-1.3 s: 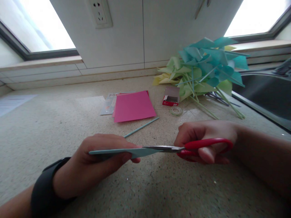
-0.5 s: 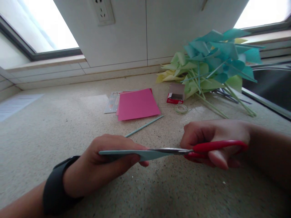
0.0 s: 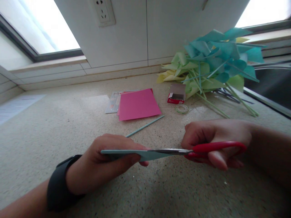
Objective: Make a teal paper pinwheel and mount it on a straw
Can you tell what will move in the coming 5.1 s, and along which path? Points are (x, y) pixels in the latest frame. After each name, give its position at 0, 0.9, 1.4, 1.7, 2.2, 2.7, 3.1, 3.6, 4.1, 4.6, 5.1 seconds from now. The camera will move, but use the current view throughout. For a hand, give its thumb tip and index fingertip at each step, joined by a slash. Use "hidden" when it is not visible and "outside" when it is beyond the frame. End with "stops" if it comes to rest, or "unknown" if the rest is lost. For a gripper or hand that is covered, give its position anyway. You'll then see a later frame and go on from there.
folded teal paper: (138, 153) (140, 156) (141, 158) (142, 158) (143, 160) (144, 160) (148, 161) (148, 162) (148, 163) (149, 164) (149, 165)
red-handled scissors: (196, 151) (196, 154) (197, 156) (196, 156) (198, 157) (199, 158) (198, 159) (196, 159) stops
left hand: (141, 157)/(152, 165) (142, 160)/(154, 167) (144, 163)/(160, 169) (144, 161)/(158, 167) (144, 165)/(159, 168) (144, 168)/(162, 160) (145, 168)/(164, 167) (147, 167)/(162, 175) (147, 169)/(166, 170) (150, 170)/(168, 173) (149, 169)/(169, 169)
right hand: (217, 169)/(213, 162) (215, 174)/(214, 163) (216, 180)/(214, 168) (213, 183)/(215, 167) (221, 186)/(213, 169) (222, 186)/(210, 170) (212, 185)/(210, 171) (210, 185)/(209, 173) (217, 194)/(213, 173) (206, 192)/(210, 172) (206, 194)/(213, 172)

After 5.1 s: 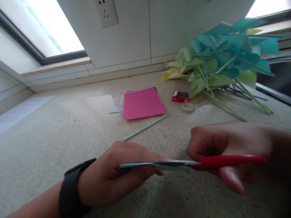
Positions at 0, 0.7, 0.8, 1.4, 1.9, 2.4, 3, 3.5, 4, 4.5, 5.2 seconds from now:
folded teal paper: (156, 165) (158, 167) (159, 167) (159, 168) (157, 162) (157, 163) (158, 162) (160, 162) (150, 153) (141, 137) (149, 149)
red-handled scissors: (206, 163) (205, 162) (204, 162) (202, 162) (201, 158) (199, 158) (198, 157) (199, 156) (198, 151) (198, 127) (184, 110)
left hand: (155, 170)/(176, 170) (159, 171)/(171, 182) (160, 170)/(170, 184) (160, 167)/(168, 188) (147, 157)/(169, 148) (147, 154)/(169, 155) (147, 156)/(168, 157) (150, 155)/(171, 151) (134, 143)/(160, 136) (146, 188)/(155, 119) (152, 196)/(146, 128)
right hand: (218, 198)/(224, 174) (220, 200)/(213, 179) (222, 198)/(213, 178) (221, 194)/(212, 180) (221, 194)/(215, 177) (214, 190)/(214, 179) (204, 177)/(210, 177) (220, 190)/(212, 169) (221, 188)/(210, 161) (203, 146)/(201, 141) (162, 135)/(170, 126)

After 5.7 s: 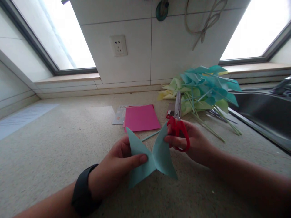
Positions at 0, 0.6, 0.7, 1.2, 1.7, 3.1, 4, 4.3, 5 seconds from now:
folded teal paper: (152, 157) (150, 156) (149, 155) (151, 144) (157, 162) (132, 149) stops
red-handled scissors: (177, 124) (171, 127) (169, 131) (174, 128) (170, 134) (187, 153) stops
left hand: (147, 159)/(145, 148) (146, 155)/(142, 148) (144, 152)/(140, 147) (141, 146)/(135, 134) (143, 164)/(151, 160) (126, 151)/(135, 150) (125, 151)/(136, 150) (125, 151)/(135, 153) (125, 151)/(135, 149)
right hand: (162, 140)/(169, 135) (161, 140)/(163, 139) (161, 145)/(159, 143) (163, 148)/(169, 143) (162, 158)/(168, 149) (200, 158)/(197, 173) (199, 158)/(188, 166) (197, 157)/(193, 168) (201, 158)/(195, 170)

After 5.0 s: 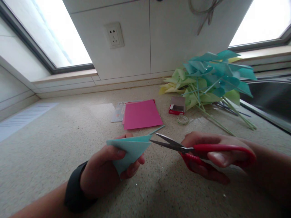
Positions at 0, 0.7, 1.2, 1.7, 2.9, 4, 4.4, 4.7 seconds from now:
folded teal paper: (130, 150) (132, 151) (137, 153) (139, 157) (139, 162) (139, 158) (142, 161) (141, 160)
red-handled scissors: (196, 151) (196, 150) (201, 152) (200, 158) (198, 162) (194, 158) (194, 162) (194, 161)
left hand: (122, 152)/(133, 149) (125, 152)/(133, 150) (139, 157)/(147, 154) (141, 160)/(151, 160) (140, 167)/(154, 165) (141, 162)/(155, 157) (143, 167)/(157, 160) (143, 166)/(156, 160)
right hand: (213, 161)/(205, 174) (213, 160)/(207, 171) (218, 163)/(215, 168) (217, 172)/(213, 173) (219, 183)/(209, 174) (209, 181)/(211, 169) (208, 185)/(209, 172) (206, 184)/(209, 171)

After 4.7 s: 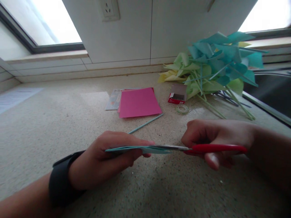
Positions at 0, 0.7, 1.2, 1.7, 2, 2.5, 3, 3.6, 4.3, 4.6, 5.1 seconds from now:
folded teal paper: (139, 149) (143, 154) (146, 156) (148, 159) (148, 158) (150, 160) (153, 162) (154, 166) (156, 168) (156, 168) (153, 163)
red-handled scissors: (196, 150) (197, 154) (198, 156) (196, 157) (195, 157) (196, 158) (195, 161) (194, 164) (191, 166) (191, 166) (192, 163)
left hand: (141, 155)/(156, 148) (145, 159)/(164, 151) (145, 162)/(164, 147) (147, 164)/(166, 148) (145, 164)/(164, 150) (147, 166)/(165, 153) (151, 169)/(170, 158) (155, 172)/(173, 161) (155, 175)/(171, 168) (155, 174)/(170, 169) (157, 171)/(172, 158)
right hand: (212, 173)/(210, 159) (215, 186)/(205, 168) (214, 178)/(207, 168) (210, 184)/(209, 168) (213, 192)/(207, 168) (217, 189)/(211, 173) (209, 198)/(210, 177) (210, 207)/(206, 177) (207, 200)/(200, 178) (200, 202)/(200, 178) (210, 196)/(205, 173)

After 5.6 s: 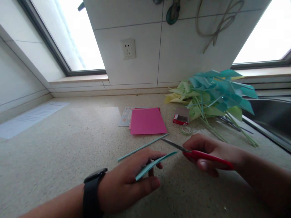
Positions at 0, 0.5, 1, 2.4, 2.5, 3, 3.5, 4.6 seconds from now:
folded teal paper: (152, 165) (151, 153) (144, 147) (140, 145) (140, 145) (141, 146) (144, 151) (146, 168)
red-handled scissors: (195, 154) (183, 131) (192, 146) (192, 155) (192, 155) (191, 153) (196, 157) (202, 169)
left hand: (161, 186)/(168, 162) (151, 160)/(162, 158) (145, 150)/(154, 158) (141, 142)/(149, 148) (141, 142)/(149, 148) (142, 144)/(149, 149) (144, 153)/(149, 166) (148, 175)/(156, 184)
right hand: (202, 173)/(200, 165) (172, 140)/(173, 144) (199, 155)/(192, 163) (205, 164)/(195, 172) (205, 165)/(194, 172) (201, 160)/(195, 172) (211, 168)/(204, 174) (220, 186)/(215, 181)

